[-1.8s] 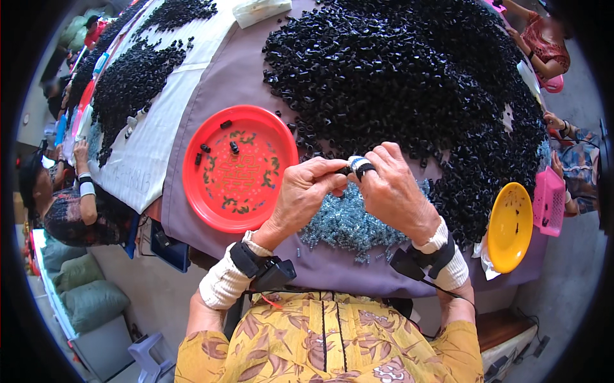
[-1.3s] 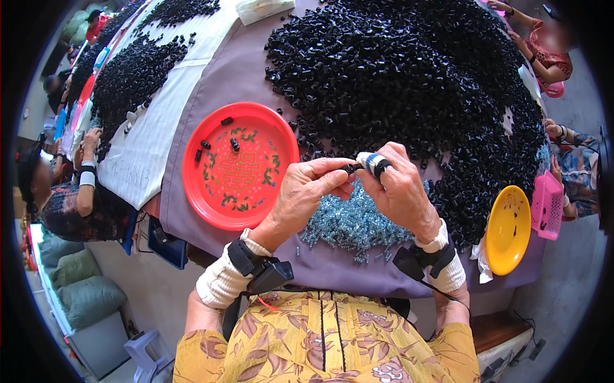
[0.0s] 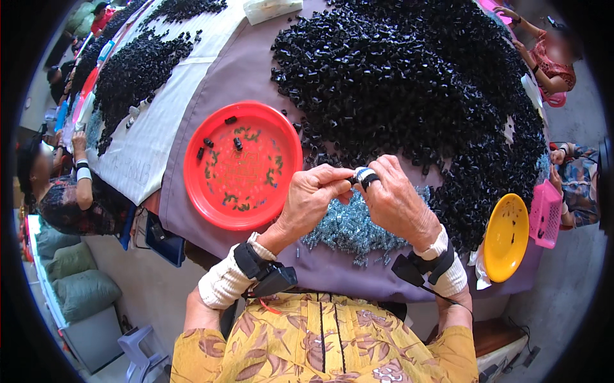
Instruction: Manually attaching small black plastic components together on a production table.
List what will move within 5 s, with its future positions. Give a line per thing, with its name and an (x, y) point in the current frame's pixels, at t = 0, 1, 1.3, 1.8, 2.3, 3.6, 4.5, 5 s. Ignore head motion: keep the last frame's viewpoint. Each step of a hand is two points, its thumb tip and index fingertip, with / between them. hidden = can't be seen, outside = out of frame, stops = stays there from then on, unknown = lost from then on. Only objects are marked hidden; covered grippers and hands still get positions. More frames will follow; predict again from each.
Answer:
small black plastic clip: (352, 179) (346, 175) (349, 177) (348, 174) (351, 183) hidden (213, 153) (213, 153)
left hand: (346, 184)/(353, 175) (337, 180)/(346, 170) (339, 179)/(348, 171) (336, 171)/(346, 168) (342, 177)/(356, 185) (278, 158)/(292, 162) (323, 171)/(327, 174) (320, 169)/(324, 172)
right hand: (367, 190)/(369, 186) (359, 181)/(364, 183) (353, 190)/(367, 180) (347, 184)/(362, 176) (348, 191)/(362, 185) (371, 176)/(380, 160) (353, 171)/(360, 171) (345, 167)/(353, 169)

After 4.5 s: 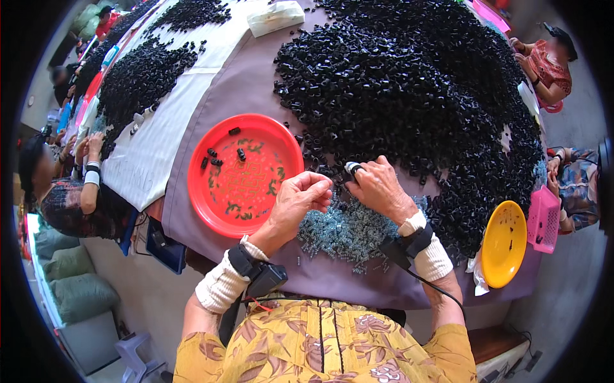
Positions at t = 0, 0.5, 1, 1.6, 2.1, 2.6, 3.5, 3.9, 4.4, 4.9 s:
small black plastic clip: hidden hidden (335, 172) (312, 173) (316, 174) (319, 178) (341, 186) (341, 187) (336, 183) (326, 178)
left hand: (324, 181)/(327, 184) (321, 179)/(325, 182) (333, 179)/(334, 167) (314, 176)/(313, 171) (314, 179)/(316, 171) (317, 183)/(319, 175) (344, 192)/(343, 184) (344, 194)/(345, 185) (337, 190)/(338, 178) (326, 186)/(327, 174)
right hand: (353, 181)/(360, 181) (345, 177)/(352, 179) (342, 176)/(348, 176) (347, 192)/(347, 192) (352, 186)/(356, 187) (345, 188)/(350, 187) (352, 189)/(349, 171) (350, 183)/(349, 165) (341, 184)/(338, 164) (345, 206)/(351, 198)

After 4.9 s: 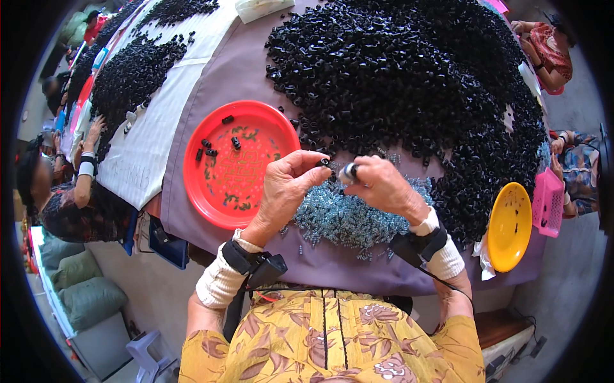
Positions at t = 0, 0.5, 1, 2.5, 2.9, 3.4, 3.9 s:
small black plastic clip: (324, 163) (328, 166) (339, 164) (347, 170) stops
left hand: (325, 171)/(325, 158) (330, 173)/(331, 163) (341, 170)/(341, 159) (344, 180)/(349, 164) (343, 185)/(348, 169) (343, 184)/(347, 175) (339, 171)/(349, 172)
right hand: (346, 190)/(352, 182) (351, 180)/(351, 173) (355, 170)/(353, 162) (361, 178)/(367, 174) (366, 183)/(365, 179) (363, 180)/(363, 178) (346, 181)/(358, 170)

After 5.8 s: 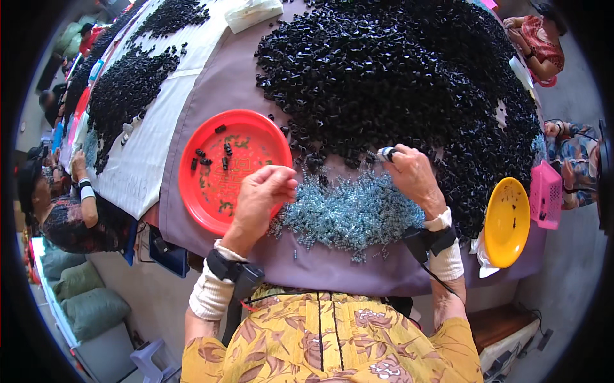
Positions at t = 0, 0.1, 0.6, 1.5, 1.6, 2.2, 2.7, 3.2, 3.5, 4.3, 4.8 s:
left hand: (279, 168)/(288, 171) (304, 173)/(312, 177) (278, 174)/(286, 176) (285, 180)/(294, 182) (287, 180)/(295, 183) (295, 186)/(301, 189) (299, 184)/(305, 187) (299, 185)/(305, 188) (298, 181)/(305, 184) (297, 172)/(304, 171) (291, 172)/(299, 170)
right hand: (388, 163)/(392, 164) (379, 163)/(380, 163) (336, 229)/(341, 228) (386, 213)/(393, 214) (390, 251)/(400, 244) (346, 290)/(346, 282) (355, 286)/(352, 282) (385, 180)/(387, 180) (375, 166)/(381, 164) (352, 172)/(361, 168) (335, 171)/(336, 169)

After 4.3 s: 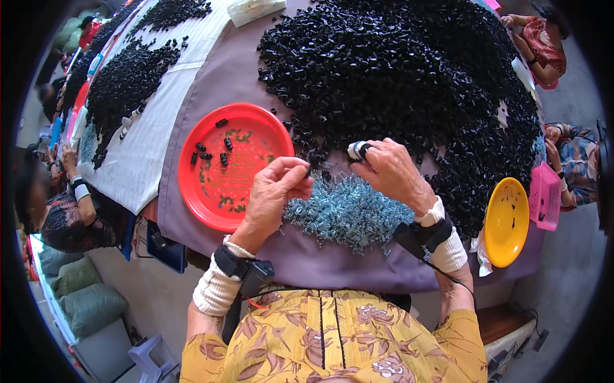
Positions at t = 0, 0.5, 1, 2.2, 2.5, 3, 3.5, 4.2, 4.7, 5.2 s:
small black plastic clip: (308, 171) (304, 172) (322, 175) (311, 164) (305, 161) (318, 167) (328, 166) (334, 153) (326, 151) (324, 154)
left hand: (299, 167)/(306, 166) (293, 168)/(302, 166) (315, 175)/(321, 168) (306, 168)/(310, 159) (302, 164)/(306, 158) (313, 169)/(317, 163) (324, 170)/(328, 163) (333, 160)/(335, 150) (322, 155)/(325, 148) (322, 158)/(324, 151)
right hand: (354, 168)/(364, 165) (337, 167)/(338, 165) (339, 179)/(350, 178) (322, 162)/(336, 159) (333, 177)/(331, 177) (346, 149)/(342, 144) (358, 140)/(353, 133) (349, 157)/(347, 145) (335, 161)/(342, 153) (338, 160)/(346, 159)

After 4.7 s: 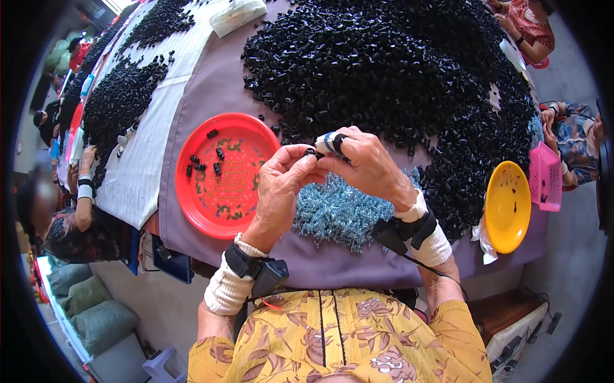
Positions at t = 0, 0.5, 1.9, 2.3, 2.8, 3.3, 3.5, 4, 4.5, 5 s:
small black plastic clip: (312, 152) (311, 155) (326, 166) (327, 167) (329, 164) (327, 169) (323, 167) (322, 167) (319, 170) (306, 170)
left hand: (308, 156)/(311, 149) (308, 159)/(311, 153) (322, 173)/(326, 160) (324, 173)/(327, 163) (323, 170)/(330, 162) (322, 175)/(329, 169) (316, 173)/(323, 167) (319, 178)/(325, 172) (321, 181)/(326, 181) (299, 176)/(305, 170)
right hand: (322, 162)/(328, 153) (325, 160)/(333, 158) (333, 168)/(339, 163) (334, 175)/(341, 167) (326, 175)/(331, 155) (319, 184)/(331, 161) (325, 184)/(334, 168) (328, 169)/(323, 159) (325, 176)/(324, 161) (335, 150)/(337, 144)

